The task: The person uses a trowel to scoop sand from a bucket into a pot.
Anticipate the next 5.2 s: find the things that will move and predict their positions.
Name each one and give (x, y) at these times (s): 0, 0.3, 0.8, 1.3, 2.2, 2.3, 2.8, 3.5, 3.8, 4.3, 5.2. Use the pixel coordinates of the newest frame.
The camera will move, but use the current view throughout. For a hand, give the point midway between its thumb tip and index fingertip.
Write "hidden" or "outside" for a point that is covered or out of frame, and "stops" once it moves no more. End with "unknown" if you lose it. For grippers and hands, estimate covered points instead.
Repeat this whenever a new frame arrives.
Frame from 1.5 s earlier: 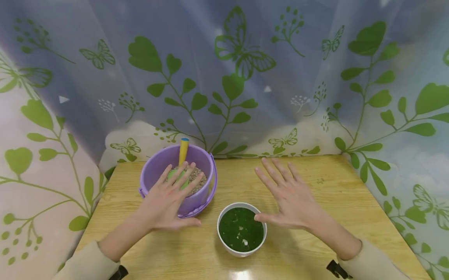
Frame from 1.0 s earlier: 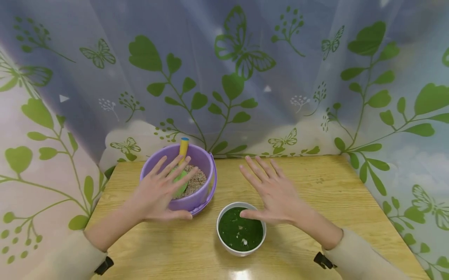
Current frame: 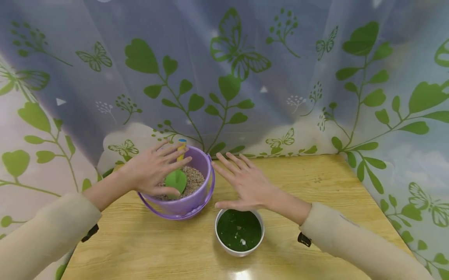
green toy trowel with yellow handle: (177, 175) (177, 175) (177, 175) (176, 174) (170, 174) (171, 174) (169, 174) (168, 174) (169, 170) (168, 160) (165, 154)
left hand: (188, 173) (184, 170) (185, 169) (182, 171) (172, 165) (172, 165) (173, 165) (171, 163) (169, 161) (167, 152) (162, 148)
right hand: (215, 179) (209, 177) (206, 170) unknown

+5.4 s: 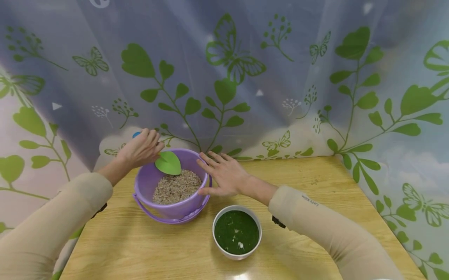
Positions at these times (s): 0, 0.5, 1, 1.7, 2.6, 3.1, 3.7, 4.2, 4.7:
green toy trowel with yellow handle: (161, 157) (163, 159) (163, 159) (166, 162) (172, 171) (174, 175) (175, 183) (176, 186) (176, 188)
left hand: (159, 151) (160, 152) (162, 154) (165, 154) (172, 164) (174, 168) (178, 175) (178, 177) (177, 180)

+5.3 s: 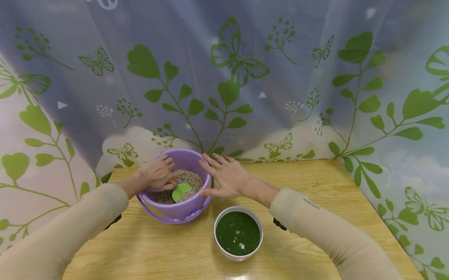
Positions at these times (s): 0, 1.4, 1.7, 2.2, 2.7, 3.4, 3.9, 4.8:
green toy trowel with yellow handle: (176, 188) (172, 178) (170, 176) (169, 174) (169, 175) (170, 175) (171, 173) (177, 172)
left hand: (178, 179) (170, 172) (169, 171) (165, 170) (166, 170) (167, 171) (167, 169) (173, 167)

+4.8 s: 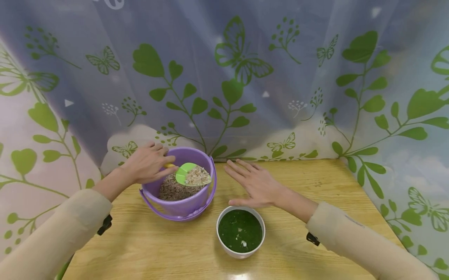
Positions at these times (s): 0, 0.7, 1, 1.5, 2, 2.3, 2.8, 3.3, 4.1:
green toy trowel with yellow handle: (180, 170) (195, 177) (200, 180) (209, 187) (215, 194) (219, 199) (219, 203) (220, 206) (222, 210)
left hand: (177, 165) (191, 170) (195, 173) (203, 180) (209, 185) (213, 189) (214, 193) (215, 195) (220, 198)
right hand: (227, 181) (238, 194) (240, 200) (245, 210) (247, 216) (249, 217) stops

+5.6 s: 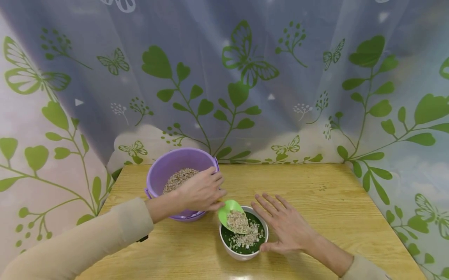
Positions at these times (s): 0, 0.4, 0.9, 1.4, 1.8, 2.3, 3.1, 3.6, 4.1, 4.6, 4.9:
green toy trowel with yellow handle: (224, 208) (221, 205) (221, 202) (220, 199) (218, 198) (216, 197) (218, 200) (218, 200) (215, 198) (212, 195) (209, 192)
left hand: (221, 196) (218, 194) (218, 189) (218, 186) (213, 185) (212, 185) (213, 188) (213, 188) (211, 188) (207, 185) (205, 183)

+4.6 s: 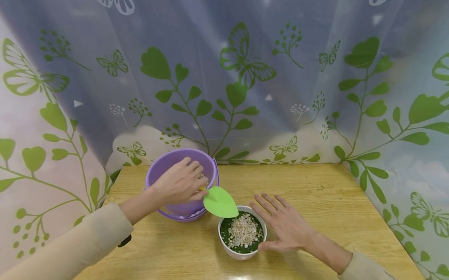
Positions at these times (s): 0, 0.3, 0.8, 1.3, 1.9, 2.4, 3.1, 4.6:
green toy trowel with yellow handle: (210, 194) (207, 192) (200, 186) (191, 179) (180, 168) (176, 163) (173, 161) (169, 157)
left hand: (205, 185) (204, 183) (195, 177) (185, 170) (176, 161) (173, 156) (171, 154) (166, 152)
right hand: (252, 220) (252, 217) (246, 205) (236, 192) (222, 181) (212, 173) (210, 169) (209, 168)

